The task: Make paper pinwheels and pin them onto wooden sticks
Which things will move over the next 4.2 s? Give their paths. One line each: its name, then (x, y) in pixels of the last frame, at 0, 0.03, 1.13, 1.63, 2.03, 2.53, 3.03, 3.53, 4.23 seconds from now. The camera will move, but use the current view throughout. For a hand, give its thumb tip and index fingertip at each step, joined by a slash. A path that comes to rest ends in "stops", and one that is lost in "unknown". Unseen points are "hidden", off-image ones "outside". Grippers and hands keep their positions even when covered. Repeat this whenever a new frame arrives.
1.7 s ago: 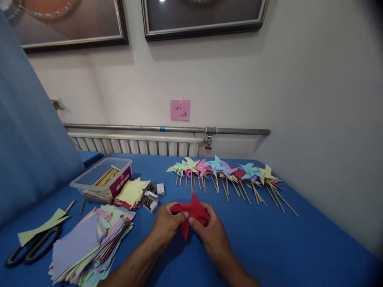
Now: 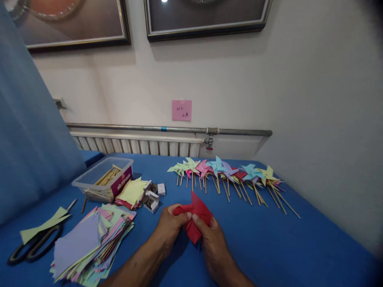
red paper pinwheel: (194, 215) (194, 215) (196, 217) (196, 217) (198, 214) (195, 215) (192, 214) (187, 209) (186, 208)
left hand: (197, 213)/(190, 213) (197, 213)/(189, 214) (190, 204)/(184, 213) (194, 208)/(187, 212) (194, 211)/(190, 210) (197, 212)/(191, 213) (192, 209)/(187, 210) (186, 204)/(183, 204) (184, 203)/(183, 204)
right hand: (191, 212)/(190, 208) (192, 212)/(190, 207) (193, 212)/(190, 211) (192, 212)/(190, 208) (194, 210)/(193, 207) (192, 212)/(191, 209) (193, 214)/(189, 209) (188, 221)/(184, 203) (189, 216)/(185, 203)

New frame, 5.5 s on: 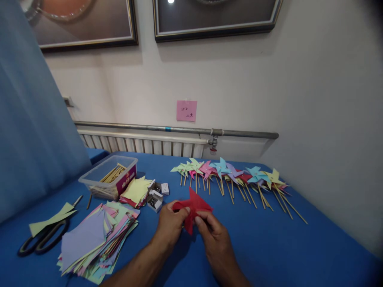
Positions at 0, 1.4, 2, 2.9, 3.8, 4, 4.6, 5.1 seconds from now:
red paper pinwheel: (192, 209) (196, 213) (194, 211) (198, 224) (199, 219) (196, 216) stops
left hand: (193, 207)/(188, 209) (200, 213)/(193, 212) (197, 208)/(194, 210) (199, 225)/(194, 227) (195, 217)/(191, 221) (191, 212)/(186, 216) (187, 210)/(184, 214) (190, 214)/(186, 216)
right hand: (194, 216)/(191, 217) (196, 215)/(196, 225) (197, 215)/(206, 196) (197, 223)/(196, 208) (197, 215)/(200, 208) (201, 212)/(198, 206) (196, 218)/(196, 197) (195, 214)/(193, 222)

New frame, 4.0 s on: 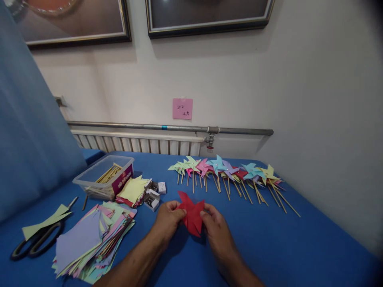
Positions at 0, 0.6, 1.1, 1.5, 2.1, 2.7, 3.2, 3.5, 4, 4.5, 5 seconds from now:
left hand: (187, 210)/(182, 214) (183, 207)/(180, 212) (186, 212)/(182, 214) (189, 214)/(185, 217) (190, 215)/(185, 218) (190, 213)/(185, 216) (192, 216)/(187, 219) (192, 216)/(187, 219) (191, 216)/(188, 220) (188, 208)/(184, 213) (163, 220)/(167, 223)
right hand: (197, 209)/(195, 203) (192, 215)/(193, 195) (191, 212)/(190, 219) (192, 214)/(196, 224) (192, 216)/(195, 224) (192, 212)/(199, 195) (195, 208)/(194, 212) (191, 212)/(192, 214) (192, 214)/(194, 216) (194, 211)/(194, 213) (197, 208)/(198, 211)

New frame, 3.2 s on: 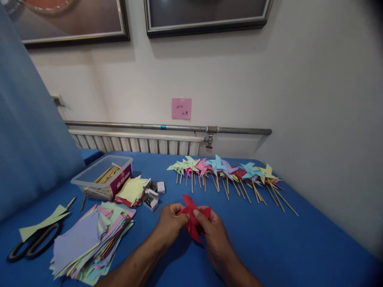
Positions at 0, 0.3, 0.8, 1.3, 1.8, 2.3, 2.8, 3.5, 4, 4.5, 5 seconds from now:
left hand: (190, 216)/(186, 219) (191, 215)/(186, 218) (190, 216)/(187, 219) (186, 207)/(182, 212) (162, 220)/(166, 223) (165, 220)/(169, 224) (167, 217)/(167, 222) (186, 218)/(190, 224) (186, 216)/(188, 222) (186, 214)/(187, 220) (186, 213)/(188, 218)

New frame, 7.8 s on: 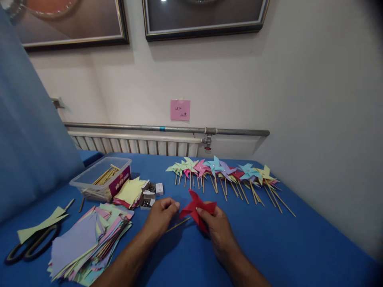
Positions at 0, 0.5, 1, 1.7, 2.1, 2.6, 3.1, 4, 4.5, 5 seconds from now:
wooden stick: (177, 226) (183, 223) (181, 219) (183, 213) (183, 214) hidden hidden hidden hidden hidden
left hand: (182, 204)/(177, 215) (175, 221)/(176, 224) (172, 220)/(171, 222) (181, 214)/(180, 220) (182, 215)/(180, 221) (181, 215)/(179, 221) (183, 215)/(180, 220) stops

